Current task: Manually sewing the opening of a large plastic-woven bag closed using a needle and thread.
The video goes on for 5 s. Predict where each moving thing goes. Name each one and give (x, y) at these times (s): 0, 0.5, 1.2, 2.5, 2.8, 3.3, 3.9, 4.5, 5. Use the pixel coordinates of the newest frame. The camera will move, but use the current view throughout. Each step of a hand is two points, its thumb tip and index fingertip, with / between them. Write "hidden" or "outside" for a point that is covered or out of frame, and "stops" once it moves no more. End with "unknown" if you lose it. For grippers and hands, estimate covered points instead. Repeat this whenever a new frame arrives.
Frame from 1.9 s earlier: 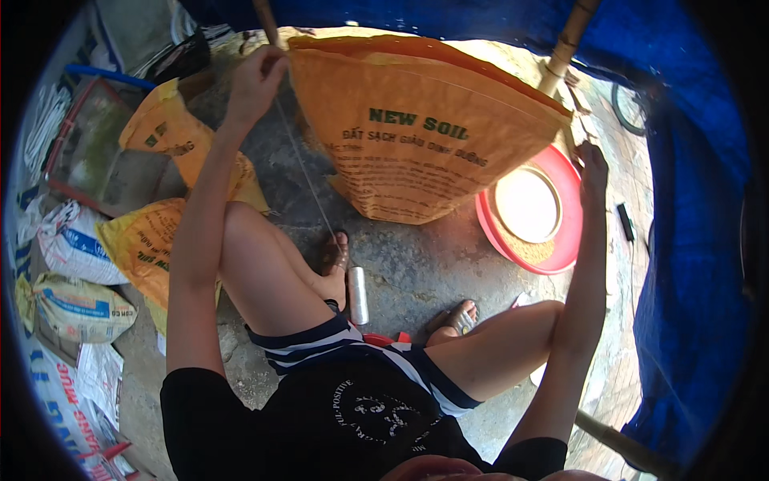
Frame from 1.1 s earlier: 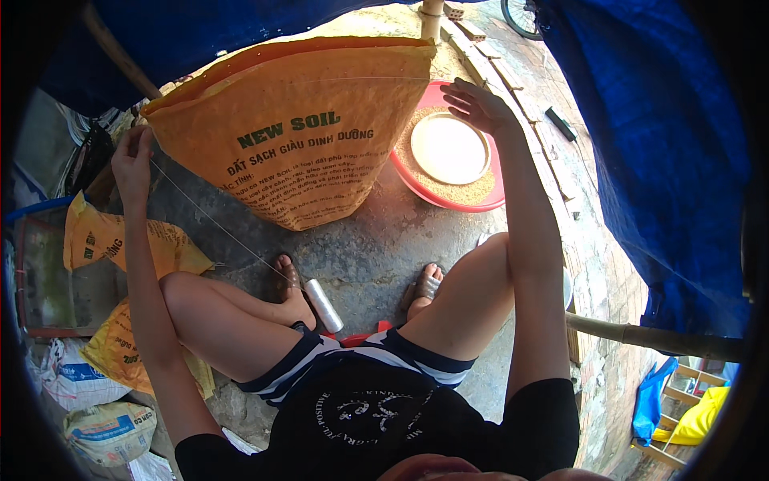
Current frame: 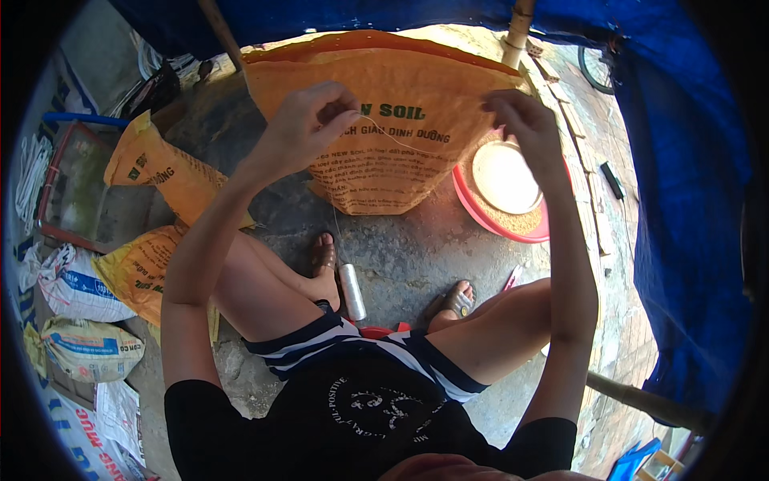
spool of white thread: (352, 291) (352, 291) (352, 291) (352, 291) (352, 291) (361, 287) (371, 287) stops
length of white thread: (402, 142) (461, 146) (442, 126) (475, 152) (489, 156) (513, 194) (520, 228) (506, 245) (438, 249)
left hand: (356, 116)/(352, 112) (453, 143)/(448, 132) (426, 106)/(423, 103) (483, 142)/(482, 134) (476, 159)/(484, 165) (451, 227)/(456, 231) (428, 258)/(430, 261) (422, 267)/(423, 271) (407, 257)/(409, 259)
right hand: (498, 107)/(487, 102) (465, 149)/(454, 145) (555, 254)/(558, 236) (467, 163)/(451, 169) (502, 153)/(488, 150) (575, 157)/(563, 153) (619, 184)/(611, 180) (610, 206)/(603, 207) (571, 197)/(589, 179)

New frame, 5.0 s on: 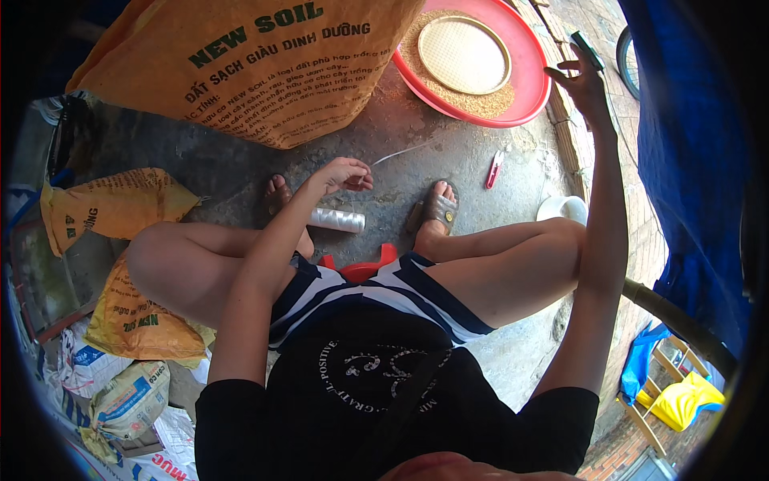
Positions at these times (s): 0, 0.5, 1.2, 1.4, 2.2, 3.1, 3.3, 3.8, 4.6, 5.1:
length of white thread: (399, 153) (377, 148) (378, 147) (389, 154) (379, 143) stops
red thread snips: (494, 170) (494, 170) (480, 169) (482, 177) (384, 172) (379, 178) (380, 179) (372, 181) stops
left hand: (366, 171)/(369, 172) (350, 163)/(354, 163) (356, 167)/(359, 166) (367, 171)/(370, 170) (354, 160)/(357, 158) unknown
right hand: (550, 71)/(568, 50) (508, 153)/(515, 150) (470, 187)/(484, 181) (476, 186)/(484, 183) (386, 178)/(396, 184) (377, 183)/(383, 192) (380, 184)/(385, 193) (369, 186)/(376, 196) stops

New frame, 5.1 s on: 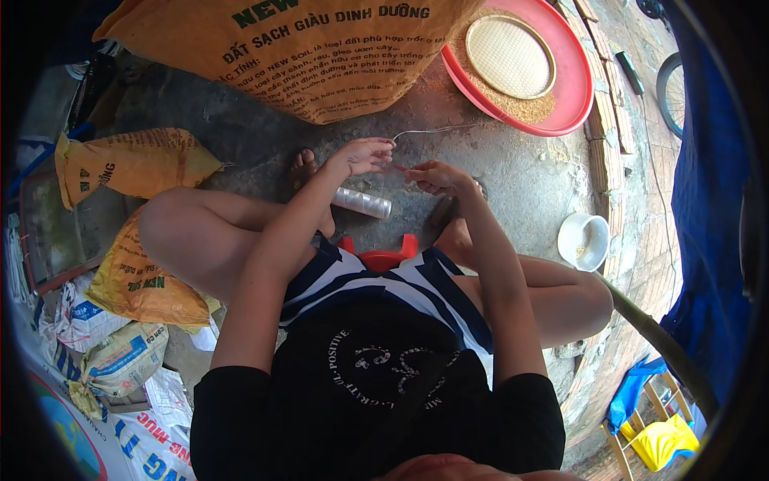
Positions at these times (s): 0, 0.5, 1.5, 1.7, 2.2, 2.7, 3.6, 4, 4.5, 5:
length of white thread: (416, 131) (417, 128) (472, 135) (448, 110) outside outside (427, 97) (423, 107) (429, 53) (380, 73)
red thread snips: (404, 170) (406, 168) (519, 196) stops
left hand: (390, 146)/(393, 145) (388, 140)/(392, 140) (421, 130)/(430, 128) (417, 98)/(427, 98) unknown
right hand: (406, 174)/(408, 185) (410, 172)/(412, 183) (530, 130)/(524, 124) (504, 60)/(484, 52) (608, 31)/(594, 44) (610, 50)/(597, 48) (450, 69)/(449, 59) (440, 64)/(432, 47) (479, 64)/(482, 54) (437, 219)/(441, 214)

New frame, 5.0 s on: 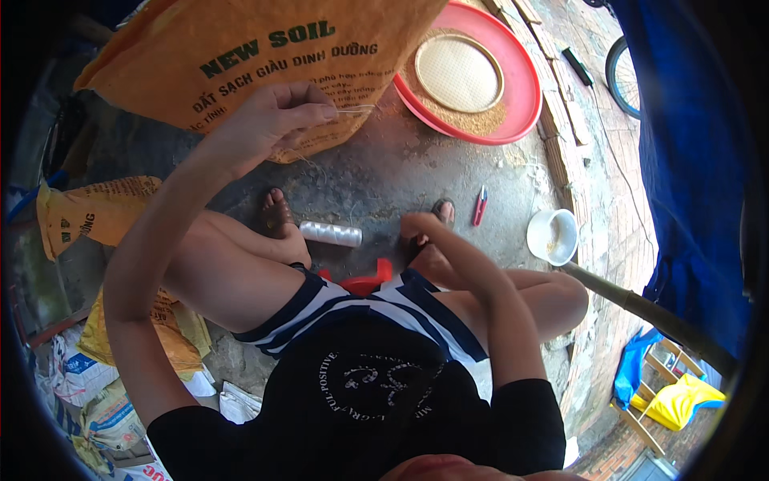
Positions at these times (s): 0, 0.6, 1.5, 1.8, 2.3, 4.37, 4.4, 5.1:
large orange woven sack: (267, 66) (267, 66) (267, 66) (267, 66) (267, 66) (298, 50) stops
length of white thread: (348, 111) (332, 80) outside outside (440, 3) hidden hidden hidden
wooden-handled sewing awl: (408, 244) (409, 206) (602, 19) hidden outside outside outside outside
left hand: (346, 106)/(342, 110) (312, 77)/(324, 69) outside outside (425, 5)/outside outside outside outside
right hand: (414, 239)/(417, 234) (394, 206)/(403, 207) (521, 11)/(506, 1) outside outside/(465, 5) outside outside outside

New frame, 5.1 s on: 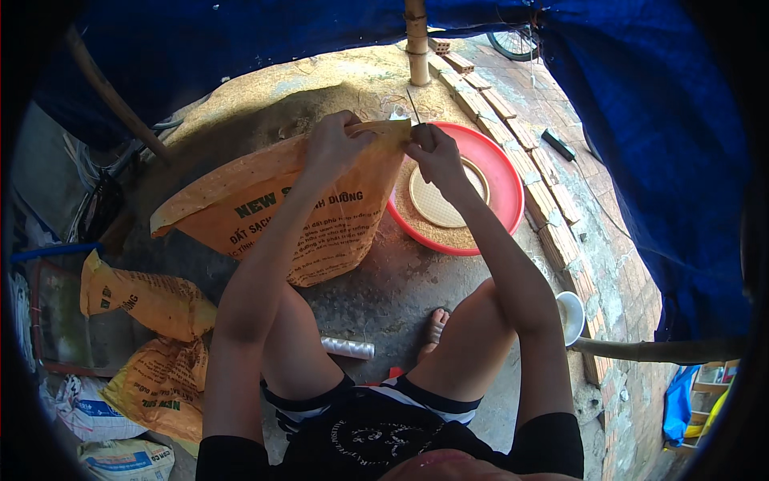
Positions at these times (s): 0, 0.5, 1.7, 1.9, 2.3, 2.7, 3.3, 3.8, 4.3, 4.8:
wooden-handled sewing awl: (422, 130) (420, 129) (407, 165) (408, 169) (416, 167) (416, 168) (418, 164) (413, 164) (412, 167) (402, 171)
left hand: (374, 139)/(359, 133) (388, 136)/(381, 121) (373, 127)/(370, 121) (380, 133)/(375, 125) (389, 131)/(383, 125) (391, 132)/(383, 126) (395, 137)/(392, 130) (387, 131)/(385, 123) (390, 134)/(392, 126) (390, 141)/(394, 135)
right hand: (404, 141)/(411, 136) (406, 145)/(410, 141) (409, 172)/(404, 161) (408, 180)/(407, 147) (412, 177)/(416, 141) (410, 172)/(410, 143) (415, 167)/(407, 140) (412, 164)/(404, 141) (407, 165)/(400, 147) (396, 169)/(392, 154)

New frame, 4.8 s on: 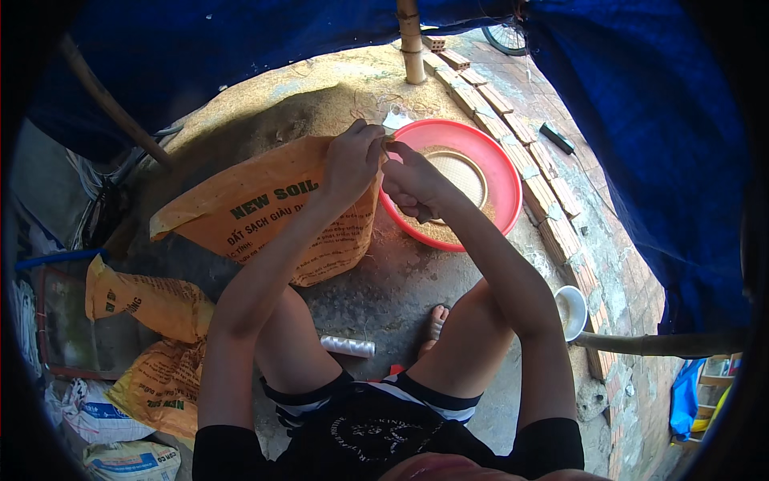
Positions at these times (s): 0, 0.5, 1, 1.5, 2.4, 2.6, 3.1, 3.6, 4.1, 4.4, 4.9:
length of white thread: hidden (346, 193) (324, 175) (328, 182) (331, 184) (329, 178) (330, 184) hidden hidden hidden hidden
wooden-handled sewing awl: (393, 168) (397, 180) (392, 200) (390, 197) (391, 195) (391, 196) (398, 195) (402, 201) (408, 200) stops
left hand: (379, 139)/(384, 133) (373, 127)/(371, 116) (356, 86)/(358, 93) (364, 102)/(373, 87) (362, 123)/(367, 103) (353, 124)/(354, 111) (366, 133)/(360, 127) (374, 147)/(363, 134) (373, 139)/(362, 129) (371, 141)/(357, 134) (362, 134)/(349, 128)
right hand: (387, 166)/(383, 152) (389, 170)/(391, 155) (386, 185)/(396, 167) (383, 178)/(394, 164) (388, 173)/(394, 160) (388, 176)/(393, 157) (390, 170)/(408, 145) (389, 166)/(388, 160) (396, 167)/(385, 147) (394, 169)/(378, 145) (399, 179)/(388, 147)

